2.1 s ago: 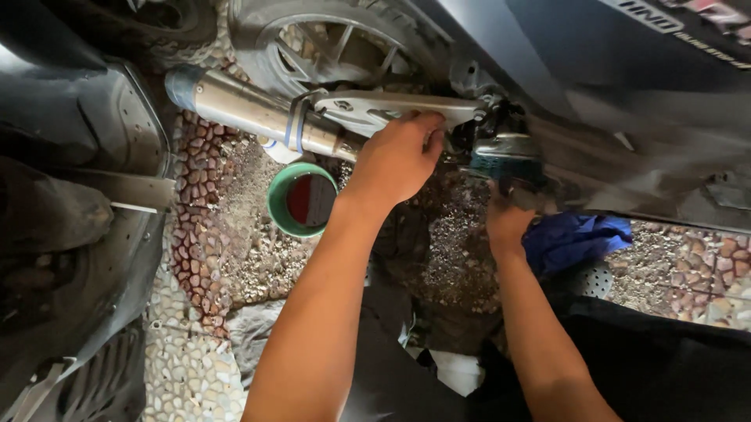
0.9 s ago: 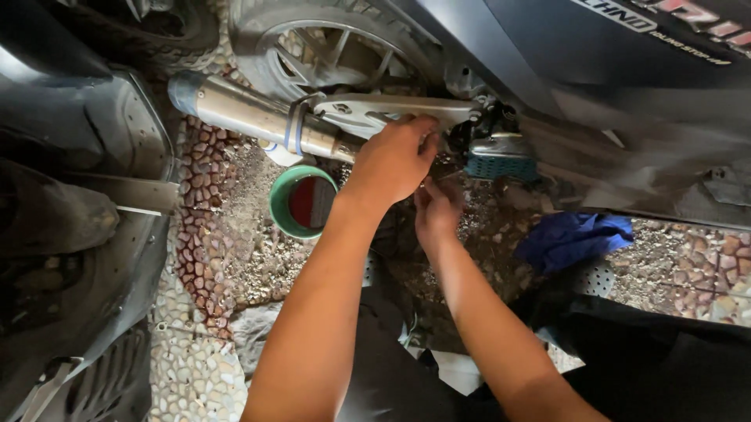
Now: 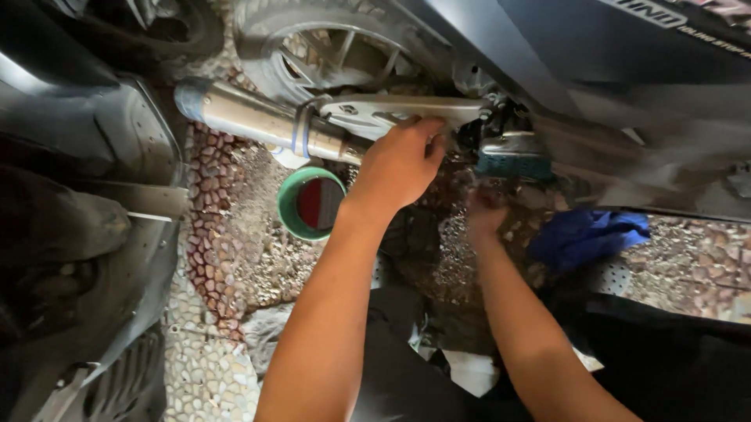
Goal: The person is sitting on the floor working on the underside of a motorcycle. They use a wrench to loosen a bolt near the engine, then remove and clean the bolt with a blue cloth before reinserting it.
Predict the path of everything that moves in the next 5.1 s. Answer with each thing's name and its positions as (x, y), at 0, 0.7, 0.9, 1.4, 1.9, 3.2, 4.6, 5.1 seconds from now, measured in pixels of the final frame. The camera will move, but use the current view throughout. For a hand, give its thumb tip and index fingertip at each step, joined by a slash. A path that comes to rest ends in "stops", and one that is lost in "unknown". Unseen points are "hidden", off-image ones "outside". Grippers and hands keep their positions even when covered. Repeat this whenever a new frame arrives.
small brass-coloured bolt: hidden hidden hidden hidden hidden (573, 208) (592, 244) (587, 250)
small metal wrench: hidden (464, 190) (438, 195) (444, 205) (448, 213) (601, 213) (660, 247) (661, 256)
left hand: (441, 140)/(441, 129) (442, 146)/(443, 137) (446, 144)/(446, 130) (443, 146)/(444, 136) (441, 146)/(440, 139) (547, 219)/(569, 194) (582, 263)/(582, 234) (577, 263)/(585, 244)
right hand: (474, 192)/(481, 189) (466, 188)/(465, 178) (440, 195)/(439, 184) (448, 230)/(443, 214) (464, 172)/(461, 179) (567, 225)/(569, 191) (605, 252)/(609, 228) (597, 257)/(601, 236)

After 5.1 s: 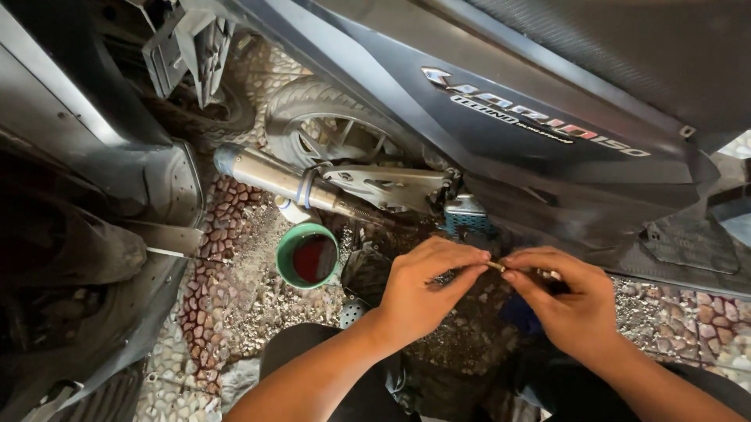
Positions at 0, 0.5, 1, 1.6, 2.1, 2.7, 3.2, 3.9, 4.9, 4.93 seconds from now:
small metal wrench: (548, 274) (539, 278) (555, 277) (549, 299) (554, 277) (556, 291) (547, 290) (550, 282) (548, 278) (548, 275)
left hand: (481, 271)/(481, 255) (482, 285)/(488, 275) (487, 286)/(492, 261) (472, 263)/(486, 257) (485, 286)/(489, 268) (491, 291)/(496, 267) (486, 285)/(491, 268) (487, 289)/(491, 272) (481, 279)/(488, 269) (474, 273)/(480, 266)

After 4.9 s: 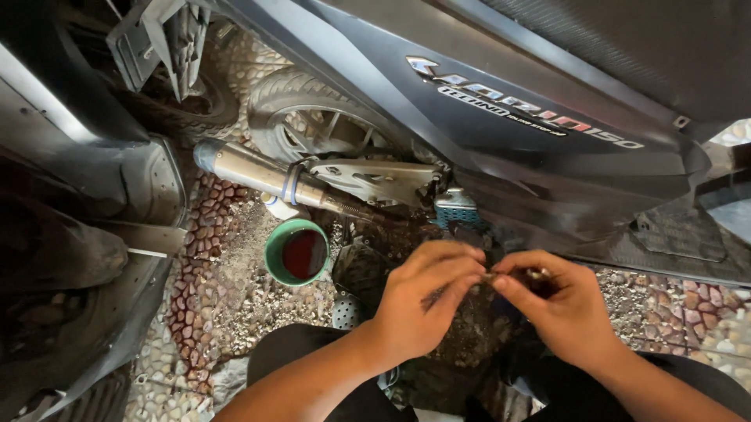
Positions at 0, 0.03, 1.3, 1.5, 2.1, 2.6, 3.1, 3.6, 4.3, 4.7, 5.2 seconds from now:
small brass-coloured bolt: (486, 275) (484, 273) (487, 290) (498, 294) (505, 339) (504, 337) (499, 337) (495, 315) (490, 299) (491, 270) hidden
small metal wrench: (539, 274) (538, 272) (513, 308) (531, 317) (544, 352) (541, 349) (535, 350) (524, 325) (514, 317) (491, 285) (456, 292)
left hand: (472, 279)/(478, 268) (464, 273)/(469, 265) (471, 282)/(471, 269) (488, 329)/(478, 296) (489, 339)/(477, 307) (489, 339)/(476, 308) (489, 337)/(476, 310) (489, 325)/(480, 300) (482, 310)/(477, 293) (475, 270)/(477, 263) (434, 243)/(437, 243)
right hand: (502, 284)/(501, 273) (504, 282)/(502, 271) (499, 304)/(511, 291) (508, 311)/(522, 299) (516, 353)/(532, 341) (514, 351)/(531, 336) (512, 350)/(526, 335) (507, 329)/(523, 308) (509, 309)/(517, 300) (498, 284)/(507, 269) (449, 260)/(443, 270)

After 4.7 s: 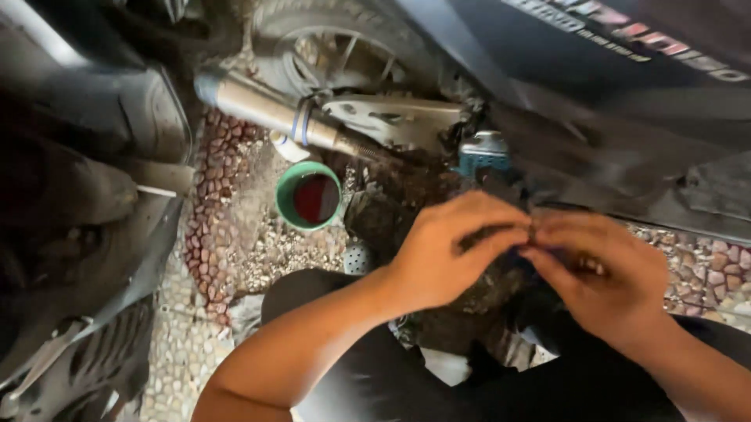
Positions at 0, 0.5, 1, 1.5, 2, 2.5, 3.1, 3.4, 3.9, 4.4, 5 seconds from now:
blue cloth: (570, 243) (570, 243) (570, 243) (561, 234) (569, 238) (527, 238) (443, 333) (429, 274) (446, 207) (460, 231) (478, 225)
small brass-coloured bolt: (530, 236) hidden hidden hidden hidden hidden hidden (461, 215) (499, 245) stops
small metal wrench: hidden (473, 254) (459, 254) (454, 247) stops
left hand: (515, 236)/(517, 227) (459, 202)/(462, 203) (444, 183)/(450, 181) (434, 194)/(435, 193) (429, 235)/(434, 234) (433, 228)/(435, 229) (463, 216)/(465, 202) (452, 226)/(463, 211) (482, 257)/(493, 241) (486, 270)/(494, 253) (475, 259)/(485, 244)
right hand: (535, 251)/(549, 235) (469, 222)/(462, 231) (477, 247)/(475, 247) (514, 252)/(523, 248) (515, 265)/(518, 264) (498, 230)/(490, 236) (507, 232)/(498, 229) (523, 224)/(504, 227) (536, 269)/(528, 248) (527, 283)/(537, 257) (558, 263)/(548, 254)

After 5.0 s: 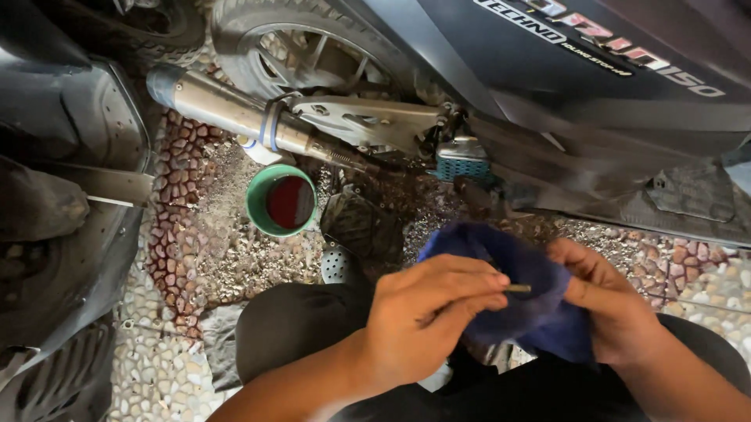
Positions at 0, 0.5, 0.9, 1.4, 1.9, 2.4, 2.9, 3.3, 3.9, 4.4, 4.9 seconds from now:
blue cloth: (516, 291) (522, 317) (535, 313) (493, 289) (503, 301) (503, 299) (502, 296) (522, 299) (531, 314) (532, 316) (514, 304)
small brass-coloured bolt: (515, 288) (534, 317) (522, 301) (515, 289) hidden hidden hidden hidden (513, 286) (534, 285) (508, 292)
left hand: (488, 297)/(502, 283) (511, 320)/(515, 300) (499, 299)/(507, 281) (503, 302)/(507, 278) (499, 311)/(507, 296) (500, 311)/(508, 302) (506, 306)/(513, 296) (499, 309)/(507, 304) (503, 291)/(509, 277) (489, 319)/(510, 297) (500, 307)/(505, 280)
right hand: (561, 283)/(549, 271) (556, 296)/(536, 279) (573, 289)/(538, 279) (541, 303)/(529, 278) (533, 306)/(524, 285) (530, 312)/(519, 298) (530, 306)/(523, 288) (528, 304)/(519, 296) (542, 293)/(530, 285) (559, 288)/(546, 264) (536, 302)/(531, 286)

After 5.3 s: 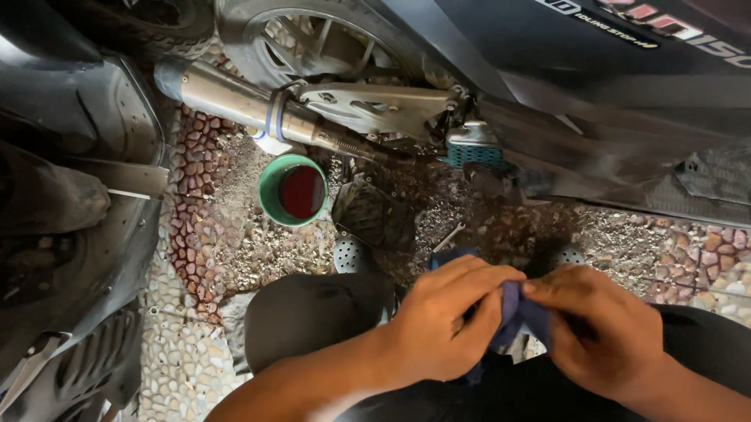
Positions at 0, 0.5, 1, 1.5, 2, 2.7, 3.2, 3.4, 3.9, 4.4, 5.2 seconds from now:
blue cloth: (513, 311) (526, 318) (520, 294) (542, 297) (503, 268) (506, 260) (529, 284) (528, 278) (502, 247) (515, 259) (500, 256)
small brass-coloured bolt: (519, 287) (522, 294) (525, 302) (534, 286) hidden hidden hidden hidden (519, 265) (531, 274) hidden
left hand: (499, 296)/(517, 279) (507, 281)/(528, 276) (491, 294)/(522, 291) (479, 277)/(500, 255) (515, 306)/(522, 284) (512, 301)/(519, 282) (515, 306)/(529, 287) (521, 294)/(523, 274) (497, 272)/(498, 256) (509, 288)/(512, 270) (518, 306)/(527, 294)
right hand: (545, 304)/(541, 286) (556, 295)/(551, 282) (548, 303)/(544, 294) (565, 289)/(560, 278) (556, 303)/(542, 273) (552, 301)/(545, 277) (550, 295)/(540, 278) (550, 288)/(539, 266) (566, 293)/(561, 273) (572, 291)/(568, 263) (540, 302)/(557, 275)

